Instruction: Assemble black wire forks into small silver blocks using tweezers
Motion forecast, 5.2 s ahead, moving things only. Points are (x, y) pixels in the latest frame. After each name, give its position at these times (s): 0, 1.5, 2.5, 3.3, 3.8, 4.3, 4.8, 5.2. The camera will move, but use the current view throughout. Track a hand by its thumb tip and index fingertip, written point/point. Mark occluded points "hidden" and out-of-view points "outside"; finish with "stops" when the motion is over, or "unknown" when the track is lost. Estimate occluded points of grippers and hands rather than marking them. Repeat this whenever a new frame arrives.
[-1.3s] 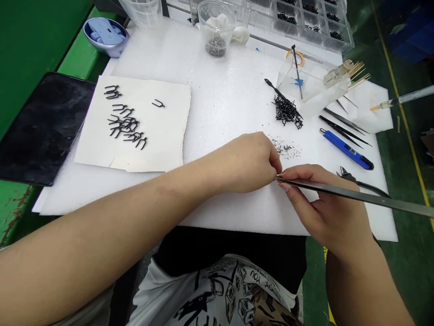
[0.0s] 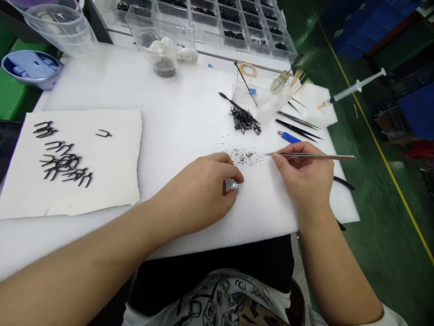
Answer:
long silver tweezers: (311, 156) (316, 161) (315, 210) (319, 193) (318, 193) (321, 196) (310, 208) (308, 207)
small silver block: (234, 185) (234, 184) (242, 186) (237, 185) (237, 186) (240, 186) (244, 186) (245, 187)
right hand: (274, 156)/(280, 154) (276, 161)/(282, 158) (263, 199)/(269, 193) (275, 184)/(283, 181) (274, 184)/(281, 181) (276, 186)/(283, 183) (263, 200)/(267, 195) (262, 199)/(265, 194)

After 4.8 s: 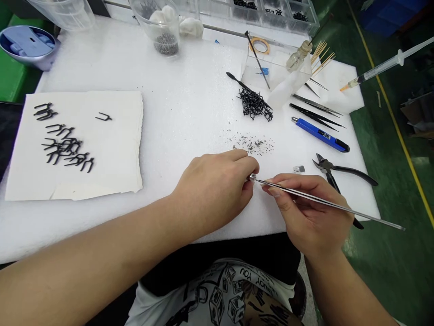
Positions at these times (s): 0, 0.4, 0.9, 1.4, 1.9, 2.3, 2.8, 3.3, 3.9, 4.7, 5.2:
long silver tweezers: (328, 203) (326, 202) (326, 202) (326, 202) (326, 202) (322, 212) (319, 211) (320, 209) (320, 207) (329, 194) (334, 198)
right hand: (272, 192)/(278, 187) (271, 191)/(276, 186) (270, 192)/(275, 185) (270, 192)/(275, 184) (269, 192)/(273, 184) (266, 196)/(270, 188) (267, 196)/(269, 188) (266, 193)/(271, 185) (266, 193)/(269, 185) (266, 189)/(265, 183) (268, 192)/(274, 184)

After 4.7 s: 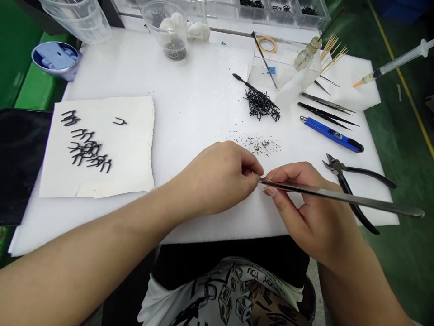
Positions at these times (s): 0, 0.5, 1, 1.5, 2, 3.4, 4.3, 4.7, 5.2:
long silver tweezers: (339, 197) (345, 201) (333, 196) (332, 197) (332, 197) (330, 203) (384, 207) outside (374, 195)
left hand: (254, 176)/(263, 183) (257, 175)/(263, 180) (253, 173)/(261, 174) (256, 173)/(261, 175) (256, 173)/(262, 175) (254, 177)/(263, 182) (252, 176)/(262, 179) (249, 175)/(259, 174) (250, 183)/(259, 167)
right hand: (273, 190)/(271, 184) (275, 193)/(281, 185) (271, 192)/(276, 182) (270, 192)/(275, 182) (270, 192)/(275, 182) (271, 191)/(265, 186) (302, 198)/(305, 192) outside/(415, 189) (313, 177)/(315, 157)

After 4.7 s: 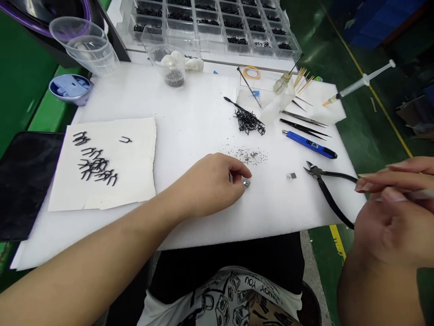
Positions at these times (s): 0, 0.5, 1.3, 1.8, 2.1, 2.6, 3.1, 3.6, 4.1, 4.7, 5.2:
long silver tweezers: (417, 195) (335, 192) (259, 190) (260, 190) (261, 192) (296, 194) (299, 198) (285, 195) (326, 212) (283, 101) (284, 103)
black wire fork: hidden hidden hidden hidden hidden hidden hidden hidden hidden (236, 102) (259, 89)
left hand: (240, 182)/(250, 181) (242, 189)/(249, 175) (247, 185)/(245, 184) (236, 186)/(249, 185) (236, 185)/(249, 184) (234, 186)/(249, 179) (174, 129)/(176, 148) (225, 125)/(223, 119) (239, 119)/(234, 111) (243, 102)/(236, 98) (256, 96)/(252, 89)
right hand: (378, 192)/(363, 186) (295, 182)/(295, 164) (255, 190)/(242, 179) (253, 188)/(242, 181) (251, 188)/(241, 178) (284, 187)/(283, 177) (287, 193)/(293, 186) (281, 191)/(282, 176) (313, 194)/(304, 189) (275, 100)/(260, 95) (272, 98)/(261, 93)

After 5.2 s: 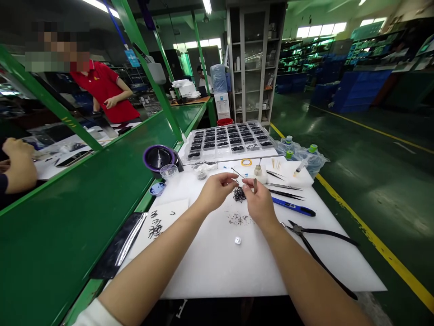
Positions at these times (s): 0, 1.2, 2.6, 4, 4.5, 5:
long silver tweezers: (254, 185) (251, 195) (243, 212) (242, 214) stops
small silver block: (238, 241) (238, 241) (224, 206) (223, 209) stops
black wire fork: (239, 180) hidden (229, 208) (221, 211) stops
left hand: (237, 184)/(238, 179) (227, 206)/(231, 203) (225, 210)/(224, 205) (223, 210)/(222, 210) stops
right hand: (244, 185)/(242, 181) (229, 202)/(229, 208) (234, 210)/(229, 208) (230, 212)/(226, 207) stops

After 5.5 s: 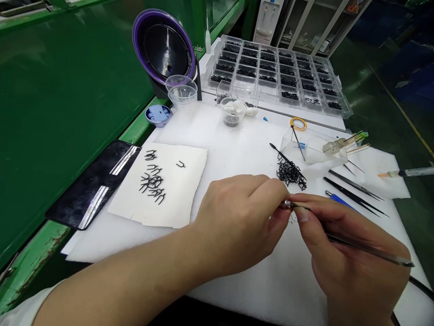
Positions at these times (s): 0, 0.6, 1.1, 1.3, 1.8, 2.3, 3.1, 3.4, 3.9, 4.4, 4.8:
long silver tweezers: (353, 243) (341, 238) (335, 236) (336, 240) (336, 243) (321, 229) (324, 233) (326, 234) (328, 234) (333, 235) (360, 216)
small silver block: (287, 204) (287, 205) hidden hidden hidden hidden hidden hidden hidden (284, 197) (273, 225)
left hand: (282, 204)/(283, 203) (281, 203)/(283, 203) (274, 205)/(282, 201) (276, 208)/(284, 202) (279, 209)/(284, 208) (271, 200)/(281, 199) (271, 201)/(285, 200) (273, 203)/(289, 199) (272, 203)/(283, 202) (271, 198)/(277, 198) (267, 221)/(269, 225)
right hand: (298, 212)/(297, 207) (296, 211)/(293, 208) (291, 210)/(289, 207) (289, 213)/(289, 209) (289, 217)/(287, 212) (286, 210)/(281, 207) (286, 212)/(284, 205) (288, 212)/(284, 204) (288, 213)/(286, 205) (290, 213)/(289, 205) (326, 196)/(313, 191)

